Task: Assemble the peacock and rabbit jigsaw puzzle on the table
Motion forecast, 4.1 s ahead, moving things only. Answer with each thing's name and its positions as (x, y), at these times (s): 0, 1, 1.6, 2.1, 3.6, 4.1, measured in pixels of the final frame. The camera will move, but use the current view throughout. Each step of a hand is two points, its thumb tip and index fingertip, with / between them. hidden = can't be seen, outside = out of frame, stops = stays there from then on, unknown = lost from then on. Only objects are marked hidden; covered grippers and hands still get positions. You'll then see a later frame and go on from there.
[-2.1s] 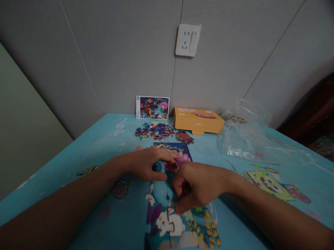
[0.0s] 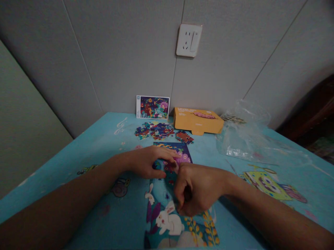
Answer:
left hand: (165, 177)/(177, 170) (165, 157)/(167, 153) (152, 142)/(151, 146) (148, 146)/(151, 148) (153, 143)/(153, 146) (156, 143)/(155, 145)
right hand: (184, 216)/(185, 218) (179, 154)/(180, 155) (182, 163)/(190, 163) (180, 163)/(193, 162) (186, 140)/(186, 137) (187, 140)/(188, 138)

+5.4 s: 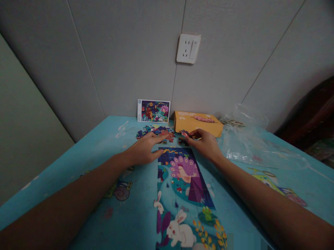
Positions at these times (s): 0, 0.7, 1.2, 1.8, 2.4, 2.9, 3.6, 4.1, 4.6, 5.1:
red-orange puzzle piece: (184, 134) (177, 146) (168, 135) (174, 146) (185, 137) (185, 139) (186, 138) (185, 140) (185, 140) hidden
dark purple and brown puzzle piece: hidden hidden hidden hidden hidden hidden hidden (147, 135) (148, 130) (169, 145)
left hand: (163, 151)/(169, 134) (165, 158)/(174, 145) (156, 139)/(163, 131) (164, 154)/(170, 164) (152, 142)/(150, 135) (150, 141)/(151, 137) (151, 141)/(150, 135) (152, 136)/(150, 137) (149, 127)/(148, 130) (166, 144)/(172, 147)
right hand: (186, 137)/(190, 136) (177, 151)/(176, 141) (182, 146)/(177, 137) (175, 151)/(173, 149) (191, 137)/(192, 141) (189, 137)/(192, 135) (182, 148)/(181, 137) (181, 147)/(181, 139) (188, 138)/(185, 138) (175, 149)/(172, 145)

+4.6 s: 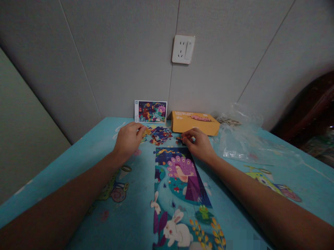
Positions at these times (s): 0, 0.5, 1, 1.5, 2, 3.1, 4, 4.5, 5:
dark purple and brown puzzle piece: (145, 131) (165, 145) (167, 146) (167, 146) (168, 145) (171, 141) (170, 140) (180, 132) (183, 135)
left hand: (145, 128)/(145, 131) (162, 145)/(169, 147) (161, 146)/(169, 137) (163, 149)/(167, 143) (164, 148)/(161, 147) (164, 146)/(163, 146) (162, 144)/(162, 142) (135, 126)/(136, 125) (139, 131)/(137, 131)
right hand: (184, 138)/(182, 138) (171, 150)/(168, 146) (174, 145)/(175, 150) (173, 145)/(173, 149) (174, 144)/(177, 150) (180, 140)/(176, 139) (180, 139)/(177, 140) (187, 134)/(184, 135) (188, 137)/(187, 138)

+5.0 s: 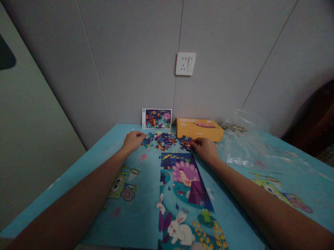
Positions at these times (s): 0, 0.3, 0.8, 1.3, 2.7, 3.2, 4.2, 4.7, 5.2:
assembled peacock and rabbit puzzle section: (186, 194) (186, 194) (186, 194) (186, 194) (186, 194) (186, 194) (183, 180) stops
dark blue puzzle piece: (147, 141) (144, 139) (139, 135) hidden (136, 140) stops
teal puzzle piece with yellow leaves: (148, 146) (148, 146) (148, 146) (147, 143) (146, 207) (151, 149) (151, 149) (155, 157) (158, 166)
left hand: (146, 136)/(145, 136) (148, 141)/(144, 138) (143, 138)/(141, 137) (150, 147)/(146, 143) (152, 199)/(149, 196) (148, 141)/(153, 144) (149, 141)/(151, 143) (156, 148)/(157, 151) (160, 160)/(162, 160)
right hand: (192, 142)/(192, 143) (191, 143)/(191, 144) (193, 144)/(192, 143) (193, 144)/(192, 144) (174, 165)/(173, 166) (177, 161)/(177, 164) (177, 234)/(152, 207) (174, 161)/(172, 164) (175, 163)/(172, 165)

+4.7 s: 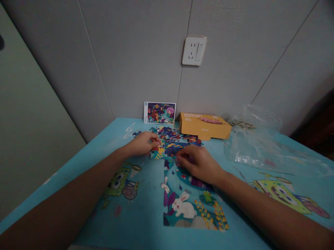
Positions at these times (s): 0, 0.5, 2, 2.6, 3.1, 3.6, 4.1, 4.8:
teal puzzle piece with yellow leaves: (158, 152) (161, 162) hidden (150, 146) stops
left hand: (159, 143)/(160, 146) (164, 156)/(165, 156) (164, 135)/(166, 132) (148, 131)/(148, 133) (161, 144)/(170, 131) (150, 137)/(153, 132) (155, 142)/(165, 129) (147, 137)/(152, 133)
right hand: (180, 158)/(177, 161) (180, 160)/(177, 162) (181, 155)/(178, 159) (173, 138)/(172, 131) (172, 141)/(172, 128) (172, 141)/(173, 137) (168, 144)/(170, 127) (172, 143)/(172, 134)

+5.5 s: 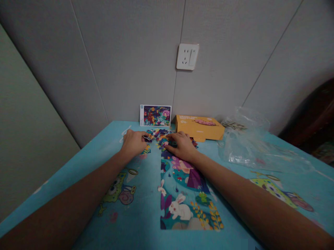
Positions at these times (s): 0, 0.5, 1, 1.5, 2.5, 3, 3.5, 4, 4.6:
teal puzzle piece with pink flower: (163, 140) (164, 138) (166, 137) (162, 131) (154, 208) (151, 212) stops
left hand: (143, 140)/(149, 135) (164, 146)/(165, 142) (164, 142)/(165, 131) (159, 135)/(156, 123) (151, 201)/(155, 203) (149, 205)/(153, 206) (157, 193)/(159, 197) (158, 193)/(157, 200) (166, 157)/(162, 159)
right hand: (166, 145)/(167, 138) (169, 144)/(164, 134) (175, 137)/(171, 129) (174, 141)/(173, 123) (162, 208)/(174, 208) (158, 216)/(172, 204) (160, 212)/(168, 205) (161, 215)/(157, 212) (168, 197)/(165, 197)

